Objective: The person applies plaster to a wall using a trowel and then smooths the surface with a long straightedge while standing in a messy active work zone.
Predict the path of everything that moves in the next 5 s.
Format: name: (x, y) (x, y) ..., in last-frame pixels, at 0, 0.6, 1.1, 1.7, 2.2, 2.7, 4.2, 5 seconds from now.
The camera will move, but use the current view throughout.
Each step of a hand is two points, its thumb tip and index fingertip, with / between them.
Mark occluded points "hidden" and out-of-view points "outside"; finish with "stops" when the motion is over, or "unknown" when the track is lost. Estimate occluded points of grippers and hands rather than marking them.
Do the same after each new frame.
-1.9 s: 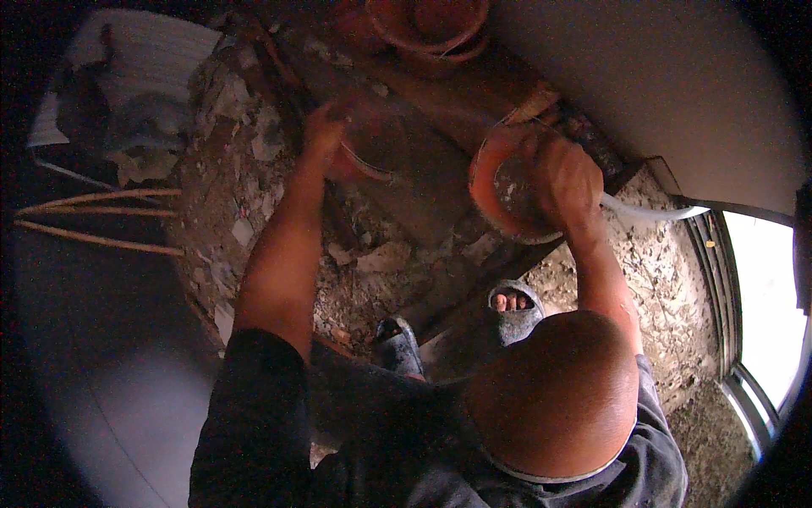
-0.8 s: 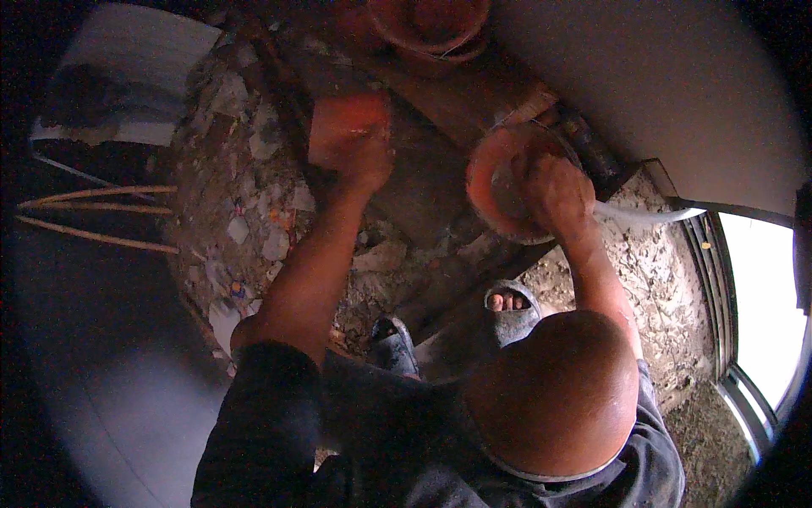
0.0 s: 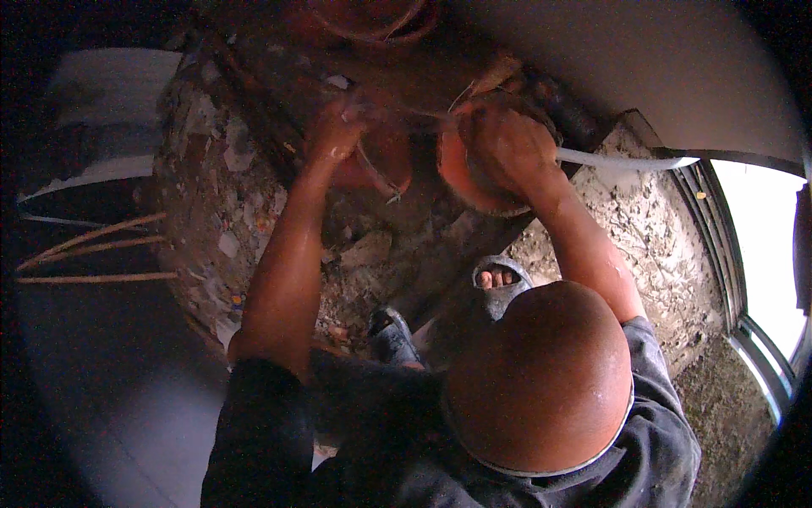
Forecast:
orange plastic bucket: (368, 150) (344, 106) (343, 119) (240, 7) outside outside outside outside
orange plastic bucket: (299, 19) (299, 19) (299, 19) (299, 19) (299, 19) (299, 19) (299, 19) outside
white water hose: (622, 163) (623, 170) (626, 177) (630, 191) (639, 199) (641, 204) (662, 224) (651, 191)
left hand: (364, 119)/(352, 108) (360, 146)/(352, 142) (381, 128)/(375, 105) (161, 60)/(159, 57) (345, 29)/(319, 24) (296, 35)/(304, 37) (296, 44)/(296, 46) outside
right hand: (478, 128)/(485, 130) (469, 153)/(491, 129) (488, 165)/(493, 168) (501, 184)/(505, 178) (505, 194)/(518, 194) (508, 195)/(512, 183) (525, 200)/(532, 199) (537, 184)/(549, 174)

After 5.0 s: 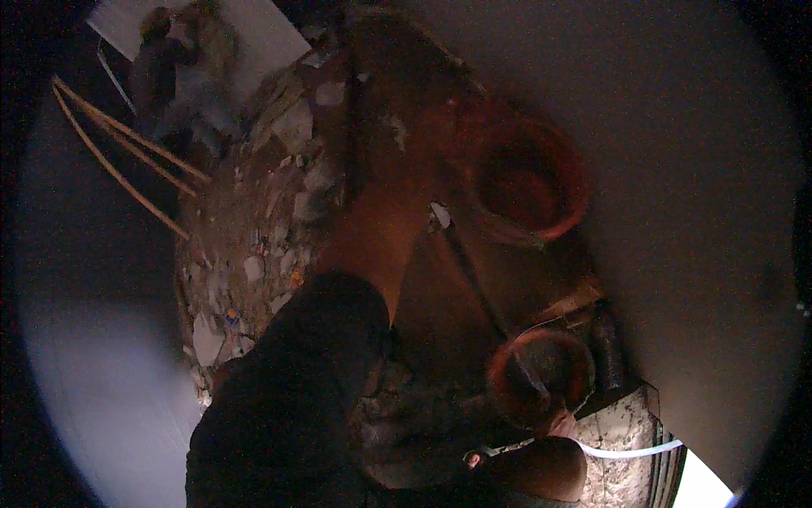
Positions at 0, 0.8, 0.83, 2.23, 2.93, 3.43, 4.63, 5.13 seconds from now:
orange plastic bucket: (472, 130) (363, 299) (366, 308) (367, 297) (392, 326) (408, 305) (408, 339) (416, 348)
white water hose: (628, 453) (613, 436) (616, 435) (618, 441) (625, 435) (623, 430) (605, 429) (612, 431)
left hand: (451, 114)/(450, 110) (342, 285)/(333, 257) (345, 292)/(336, 264) (392, 302)/(390, 276) (436, 292)/(436, 279) (398, 271)/(402, 249) (426, 335)/(429, 325) (388, 347)/(379, 344)
right hand: (552, 417)/(564, 411) (509, 400)/(519, 396) (509, 399)/(519, 395) (529, 398)/(536, 396) (551, 354)/(557, 354) (542, 363)/(546, 359) (487, 401)/(492, 403) (510, 392)/(516, 386)

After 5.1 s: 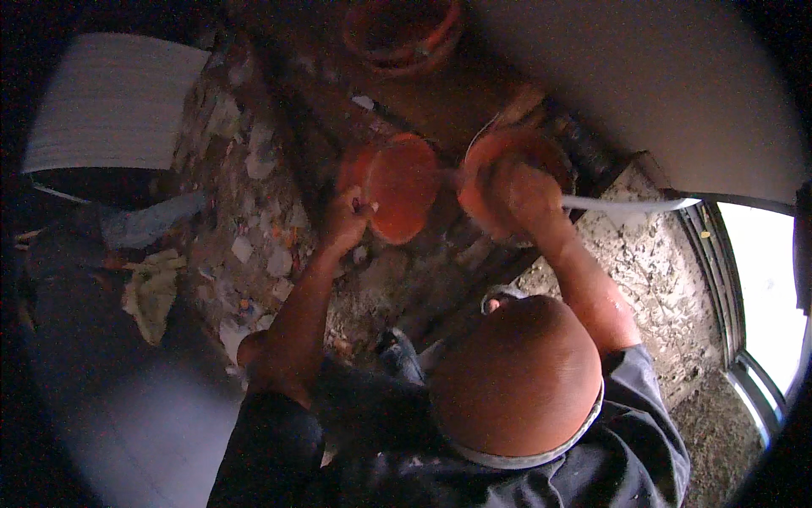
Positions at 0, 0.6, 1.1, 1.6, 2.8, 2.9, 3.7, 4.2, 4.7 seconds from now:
orange plastic bucket: (392, 187) (262, 72) (393, 16) (394, 26) (398, 35) stops
orange plastic bucket: (514, 183) (514, 183) (514, 183) (514, 183) (522, 184) (520, 183) (336, 132) (316, 155) (307, 162)
white water hose: (628, 207) (629, 224) (646, 239) (654, 249) (664, 253) (661, 247) (634, 224) (629, 218) (631, 218)
left hand: (371, 205)/(361, 207) (217, 101)/(208, 100) (345, 39)/(353, 39) (326, 20)/(326, 8) (480, 191)/(472, 180) (478, 189)/(472, 180) (357, 164)/(353, 166) (323, 167)/(316, 172) (310, 168)/(296, 153)
right hand: (499, 192)/(505, 187) (500, 204)/(504, 205) (523, 219)/(533, 216) (522, 235)/(532, 229) (541, 230)/(549, 234) (541, 225)/(550, 231) (509, 203)/(519, 212) (501, 198)/(512, 208) (503, 185)/(516, 194)

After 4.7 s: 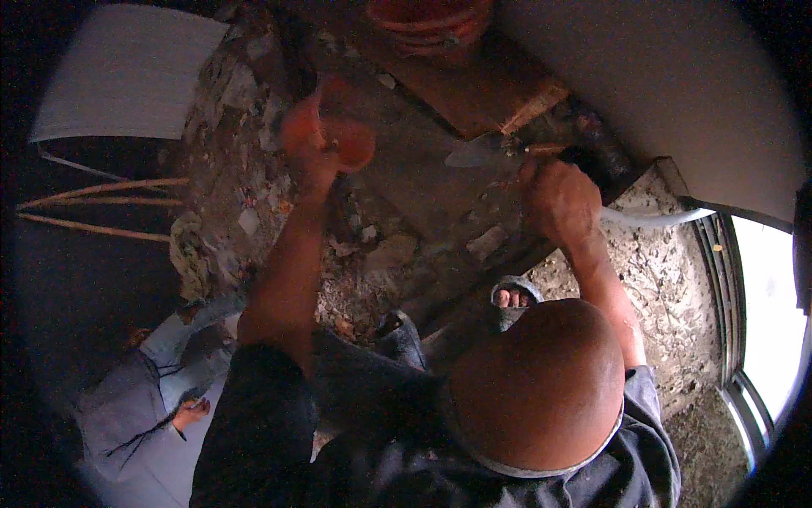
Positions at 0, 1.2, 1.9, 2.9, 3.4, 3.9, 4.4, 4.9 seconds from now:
orange plastic bucket: (330, 128) (352, 133) (348, 159) (380, 205) (389, 207) (387, 207) (380, 211) (390, 205)
white water hose: (655, 221) (659, 219) (663, 220) (673, 226) (667, 217) (662, 213) stops
left hand: (331, 137)/(318, 121) (319, 133)/(314, 133) (319, 143)/(311, 142) (358, 197)/(353, 197) (376, 196)/(372, 189) (372, 199)/(369, 197) (375, 195)/(373, 190) (374, 195)/(367, 191)
right hand: (531, 172)/(543, 183) (545, 167)/(554, 171) (544, 155)/(554, 166) (575, 120)/(572, 123) (585, 138)/(588, 119) (588, 118)/(581, 110) (594, 118)/(583, 109) (595, 116)/(580, 114)

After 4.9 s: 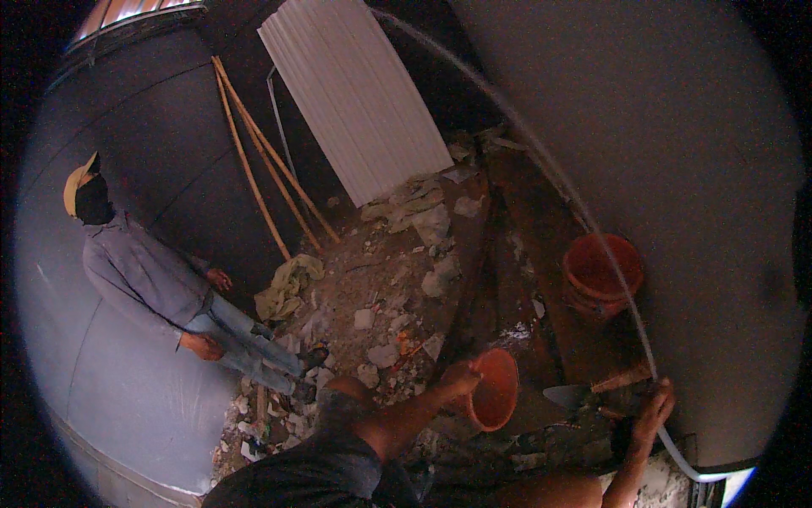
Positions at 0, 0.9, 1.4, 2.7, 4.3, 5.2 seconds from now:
orange plastic bucket: (488, 390) (494, 389) (508, 390) (483, 377) (529, 339) (543, 159)
white water hose: (683, 464) (685, 462) (692, 465) (685, 464) (670, 476) (671, 487)
left hand: (481, 376)/(476, 369) (489, 374)/(482, 369) (499, 376)/(496, 369) (474, 362)/(472, 357) (562, 365)/(559, 347) (551, 160)/(543, 156)
right hand: (667, 385)/(658, 383) (668, 389)/(666, 382) (666, 388)/(666, 381) (636, 375)/(642, 384) (581, 408)/(594, 410) (587, 427)/(596, 426)

